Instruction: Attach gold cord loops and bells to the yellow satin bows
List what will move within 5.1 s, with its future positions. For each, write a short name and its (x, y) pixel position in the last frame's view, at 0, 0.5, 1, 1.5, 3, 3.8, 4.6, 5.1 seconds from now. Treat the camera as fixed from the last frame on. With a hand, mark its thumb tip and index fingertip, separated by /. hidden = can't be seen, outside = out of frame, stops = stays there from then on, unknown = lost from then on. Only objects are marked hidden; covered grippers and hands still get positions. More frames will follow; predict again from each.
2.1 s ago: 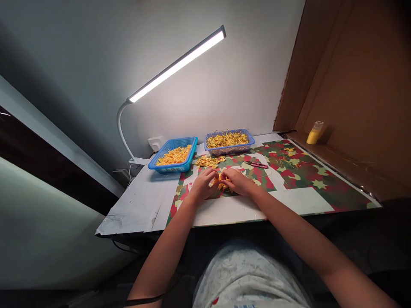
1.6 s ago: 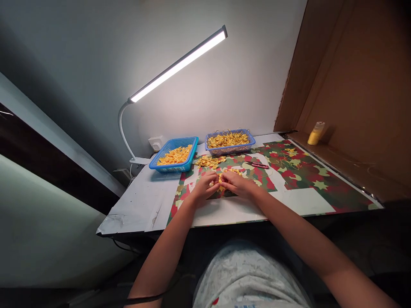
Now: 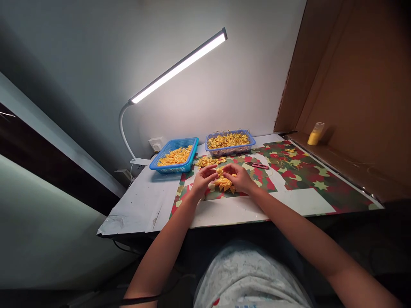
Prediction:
left hand: (220, 175)/(218, 168) (222, 178)/(220, 180) (220, 175)/(218, 175) (221, 177)/(219, 173) (221, 177)/(217, 175) (219, 180)/(221, 181) (222, 180)/(217, 187) (213, 174)/(212, 173)
right hand: (222, 173)/(222, 172) (225, 174)/(220, 171) (224, 175)/(223, 175) (223, 173)/(226, 174) (224, 178)/(224, 179) (223, 180)/(225, 182) (222, 180)/(225, 185) (225, 176)/(226, 178)

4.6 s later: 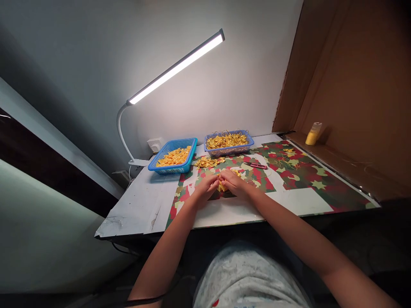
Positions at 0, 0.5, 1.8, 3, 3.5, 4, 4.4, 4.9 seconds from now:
left hand: (221, 180)/(217, 188) (212, 175)/(211, 173) (218, 175)/(218, 171) (220, 180)/(220, 176) (217, 184)/(217, 183) (218, 184)/(213, 187) (216, 179)/(214, 182) (208, 175)/(207, 173)
right hand: (221, 180)/(224, 185) (224, 176)/(225, 179) (221, 177)/(220, 175) (222, 179)/(222, 181) (222, 181)/(221, 182) (222, 181)/(222, 184) (223, 179)/(223, 182) (223, 177)/(223, 176)

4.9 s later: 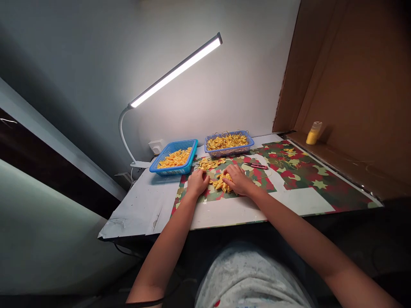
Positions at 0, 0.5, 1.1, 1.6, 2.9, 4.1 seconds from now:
yellow satin bow: hidden (203, 172) (217, 172) (217, 175) (219, 179) (220, 179)
left hand: (208, 176)/(208, 174) (205, 172)/(199, 164) (217, 176)/(216, 168) (217, 175)/(215, 169) (218, 183)/(216, 185) (221, 176)/(216, 183)

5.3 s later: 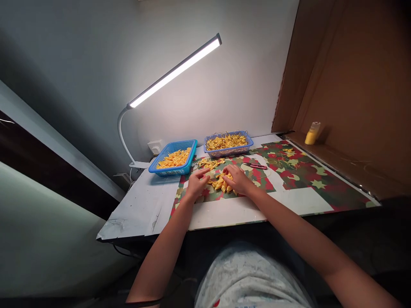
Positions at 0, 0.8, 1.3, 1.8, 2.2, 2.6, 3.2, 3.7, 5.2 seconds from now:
yellow satin bow: (210, 174) (219, 176) (217, 176) (219, 177) (220, 180) (220, 179) (220, 179) (220, 180) hidden
left hand: (211, 176)/(211, 170) (218, 178)/(217, 177) (217, 177)/(218, 175) (221, 181)/(219, 175) (221, 183)/(216, 182) (221, 183)/(217, 184) (221, 184)/(217, 185) (219, 185)/(215, 186) (216, 176)/(218, 172)
right hand: (223, 176)/(223, 174) (223, 175)/(219, 175) (222, 177)/(220, 179) (223, 176)/(216, 177) (223, 181)/(220, 181) (223, 183)/(224, 184) (222, 182)/(223, 184) (224, 183)/(224, 184) (222, 173)/(222, 170)

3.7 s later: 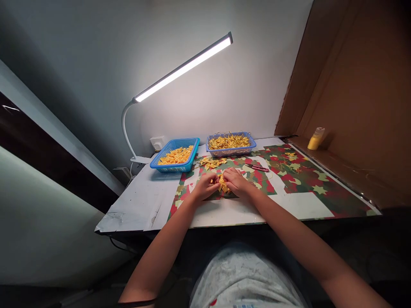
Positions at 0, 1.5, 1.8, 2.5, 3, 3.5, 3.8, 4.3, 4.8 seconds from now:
yellow satin bow: hidden (220, 173) (221, 176) (220, 178) (220, 179) (221, 178) (222, 182) (223, 180) hidden
left hand: (220, 184)/(216, 186) (218, 176)/(220, 172) (219, 177)/(218, 174) (219, 181)/(219, 180) (220, 184)/(215, 186) (222, 179)/(219, 188) (223, 177)/(225, 185) (221, 175)/(219, 182) (217, 174)/(218, 172)
right hand: (225, 182)/(225, 184) (224, 173)/(223, 169) (222, 179)/(222, 177) (224, 181)/(223, 183) (224, 181)/(225, 184) (224, 182)/(225, 185) (225, 182)/(226, 186) (226, 180)/(227, 183) (228, 176)/(228, 175)

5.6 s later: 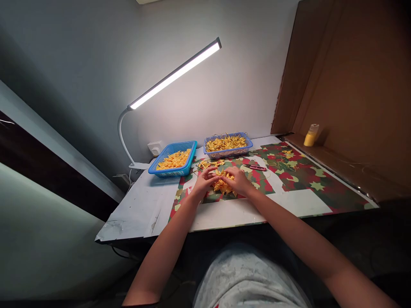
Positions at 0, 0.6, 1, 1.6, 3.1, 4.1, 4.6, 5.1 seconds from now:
left hand: (220, 176)/(218, 170) (220, 175)/(217, 177) (219, 175)/(215, 177) (216, 179)/(216, 177) (221, 180)/(214, 184) (212, 171)/(216, 170) (209, 168)/(210, 165) (229, 157)/(229, 154)
right hand: (221, 176)/(223, 178) (219, 179)/(221, 182) (221, 181)/(222, 181) (221, 179)/(222, 181) (221, 180)/(223, 185) (229, 170)/(230, 173) (237, 163)/(237, 168) (236, 163)/(236, 168)

